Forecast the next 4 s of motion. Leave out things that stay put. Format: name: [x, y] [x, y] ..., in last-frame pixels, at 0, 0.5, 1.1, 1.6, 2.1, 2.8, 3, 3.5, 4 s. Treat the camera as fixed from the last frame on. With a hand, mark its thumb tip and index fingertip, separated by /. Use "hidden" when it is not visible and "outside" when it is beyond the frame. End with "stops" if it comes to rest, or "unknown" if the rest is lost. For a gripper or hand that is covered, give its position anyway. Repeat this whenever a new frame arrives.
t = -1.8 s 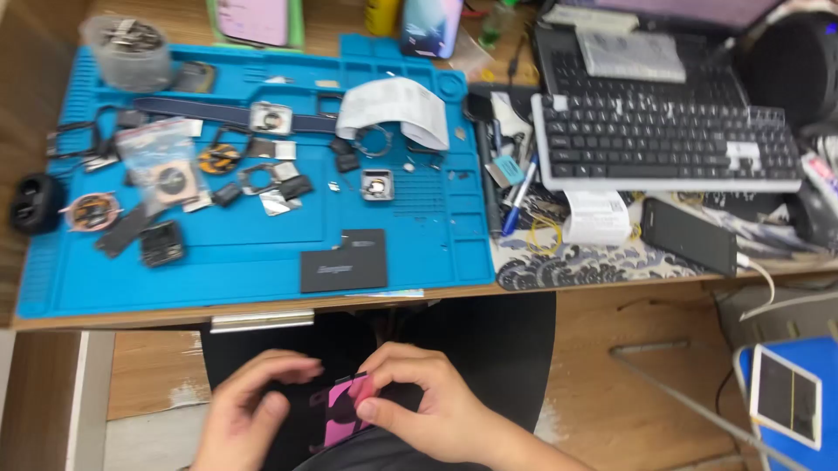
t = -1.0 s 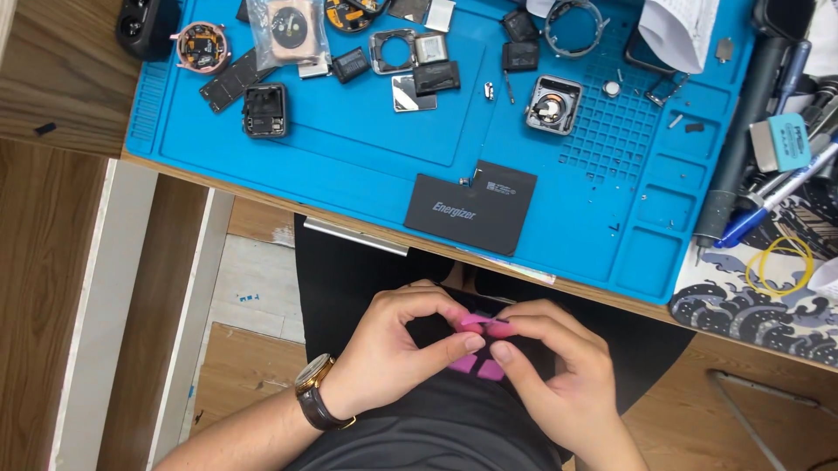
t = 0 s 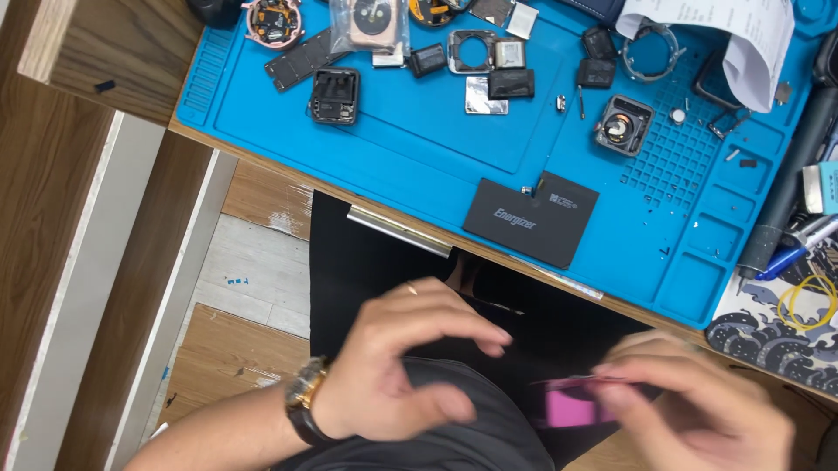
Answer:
pink battery adhesive sheet: [576, 399] [546, 279] [539, 292] [524, 349] [555, 296] [530, 229] stops
left hand: [468, 415]/[504, 343] [567, 310]/[590, 101] [532, 320]/[542, 285] [531, 363]/[525, 347] [576, 275]/[554, 274] [544, 179]/[528, 190] [543, 179]/[526, 187] [549, 165]/[509, 175] [540, 169]/[502, 173]
right hand: [595, 384]/[603, 366] [558, 264]/[551, 260] [580, 396]/[542, 327] [530, 400]/[512, 389] [571, 350]/[535, 331] [543, 294]/[507, 308] [544, 292]/[511, 301] [544, 296]/[516, 314] [544, 294]/[515, 318]

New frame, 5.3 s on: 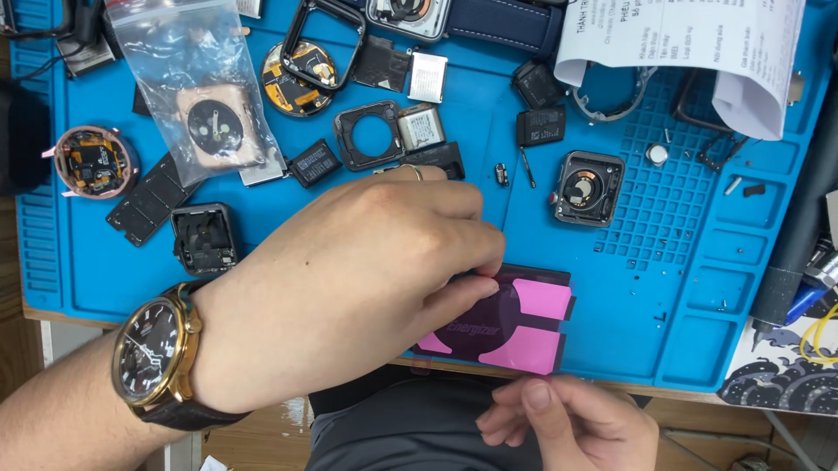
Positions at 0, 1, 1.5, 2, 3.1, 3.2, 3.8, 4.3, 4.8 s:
pink battery adhesive sheet: [491, 321] [513, 318] [511, 319] [508, 317] [490, 317] [491, 318] [507, 308] [511, 306] [518, 333]
left hand: [491, 286]/[454, 292] [486, 275]/[470, 275] [485, 270]/[462, 278] [463, 263]/[446, 293] [509, 407]/[495, 322] [511, 411]/[497, 326] [505, 354]/[480, 292] [511, 350]/[489, 299] [503, 355]/[484, 323]
right hand: [527, 374]/[496, 392] [545, 367]/[516, 389] [545, 364]/[514, 388] [545, 362]/[514, 385] [657, 444]/[628, 405] [674, 446]/[646, 393] [569, 385]/[613, 283] [606, 362]/[621, 308] [563, 314]/[564, 306]

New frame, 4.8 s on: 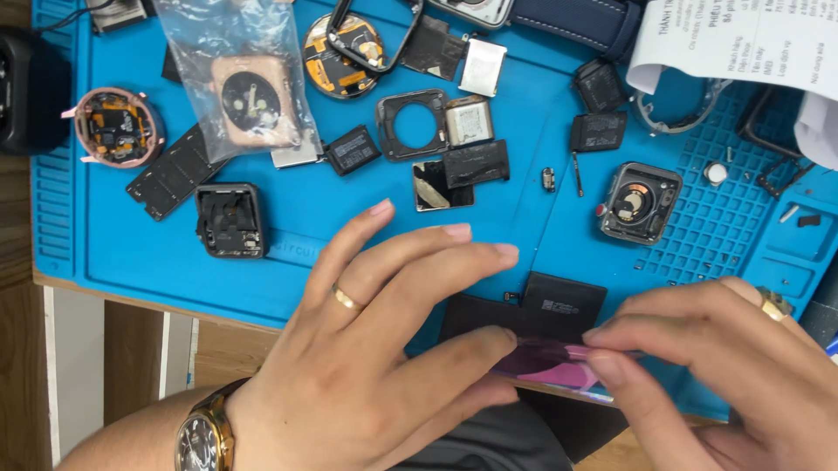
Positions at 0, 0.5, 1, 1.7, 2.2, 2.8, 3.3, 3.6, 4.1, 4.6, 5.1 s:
pink battery adhesive sheet: [537, 358] [533, 342] [537, 339] [531, 332] [527, 336] [522, 336] [521, 328] [528, 331] [514, 329] stops
left hand: [521, 383]/[504, 347] [511, 304]/[452, 345] [468, 271]/[488, 226] [463, 257]/[472, 235] [467, 250]/[466, 247] [467, 259]/[453, 279] [506, 309]/[444, 322] [498, 291]/[469, 309] [418, 275]/[443, 284] [364, 352]/[391, 314] [428, 401]/[438, 391]
right hand: [585, 342]/[587, 334] [591, 312]/[591, 295] [597, 315]/[595, 299] [591, 309]/[590, 289] [585, 310]/[588, 286] [605, 315]/[598, 286] [709, 451]/[698, 396] outside/[648, 430] outside/[644, 401] unknown

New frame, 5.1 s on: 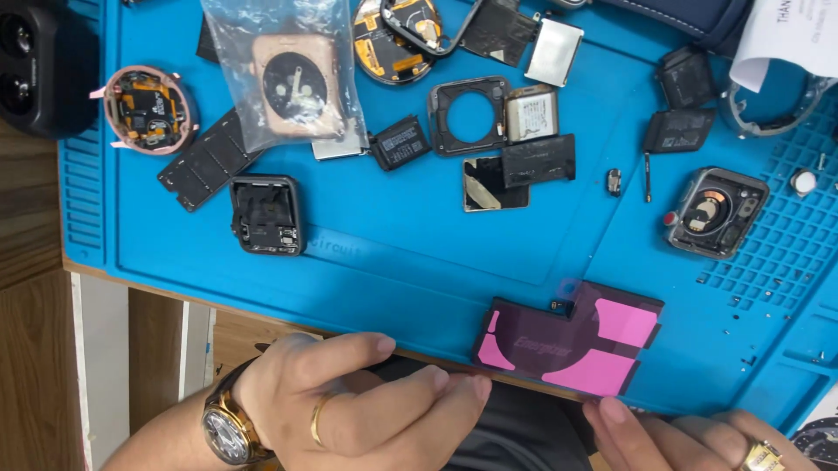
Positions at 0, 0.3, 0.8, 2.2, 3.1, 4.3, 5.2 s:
pink battery adhesive sheet: [566, 343] [566, 343] [566, 343] [566, 343] [566, 353] [579, 358] [564, 350]
left hand: [471, 411]/[480, 401] [457, 405]/[487, 404] [452, 404]/[482, 404] [501, 437]/[515, 372] outside/[552, 378] [540, 463]/[562, 379] outside/[530, 417]
right hand: outside/[603, 416] [586, 465]/[598, 410] [578, 458]/[603, 415] [583, 460]/[604, 422] [566, 457]/[612, 336] [598, 467]/[644, 327] outside/[564, 389]

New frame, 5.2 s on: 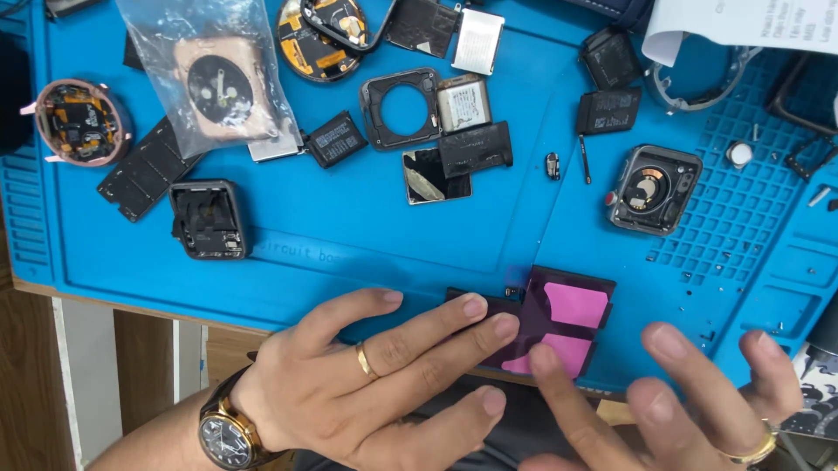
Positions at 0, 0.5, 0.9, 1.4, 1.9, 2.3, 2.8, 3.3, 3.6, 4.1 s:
pink battery adhesive sheet: [526, 330] [522, 332] [527, 356] [552, 338] outside outside outside outside hidden hidden
black L-shaped Energizer battery: [526, 330] [526, 330] [528, 341] [552, 313] outside outside outside outside outside outside
left hand: outside/[491, 397] [490, 438]/[502, 360] [508, 402]/[513, 382] [559, 374]/[596, 332] outside outside outside outside outside outside
right hand: outside/[536, 371] [549, 452]/[566, 376] outside/[605, 431] outside outside outside outside outside outside outside

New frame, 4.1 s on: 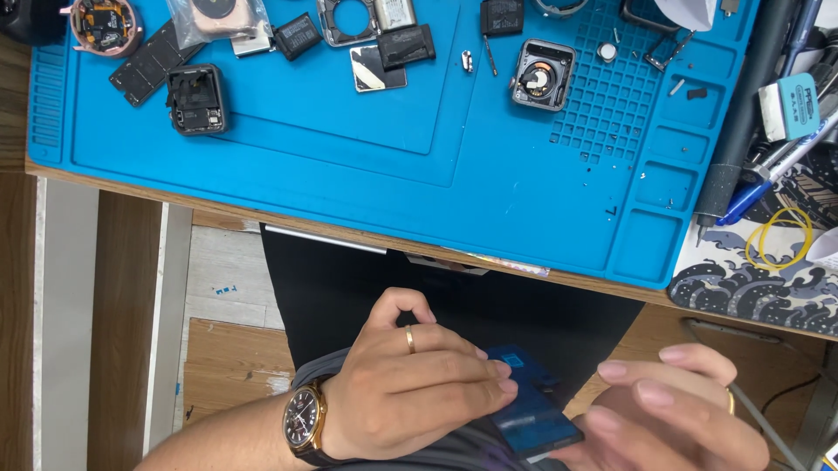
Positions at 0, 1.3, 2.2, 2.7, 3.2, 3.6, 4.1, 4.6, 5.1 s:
pink battery adhesive sheet: hidden hidden [553, 405] [530, 395] [518, 396] [522, 405] [527, 417] [540, 396] hidden
black L-shaped Energizer battery: [526, 403] [530, 412] [554, 400] [529, 386] [524, 389] [524, 417] [529, 410] [539, 391] [545, 417]
left hand: [505, 387]/[507, 393] [505, 386]/[520, 394] [483, 446]/[522, 400] [523, 412]/[514, 386] [528, 419]/[518, 393] [499, 387]/[515, 408] [522, 429]/[517, 400] [528, 417]/[526, 394] [516, 426]/[533, 406]
right hand: [576, 436]/[587, 408] [558, 427]/[568, 423] [566, 407]/[567, 384] [534, 404]/[596, 359] [544, 397]/[636, 417] [558, 448]/[553, 375] [583, 441]/[538, 377] [541, 396]/[611, 406] [527, 411]/[585, 436]

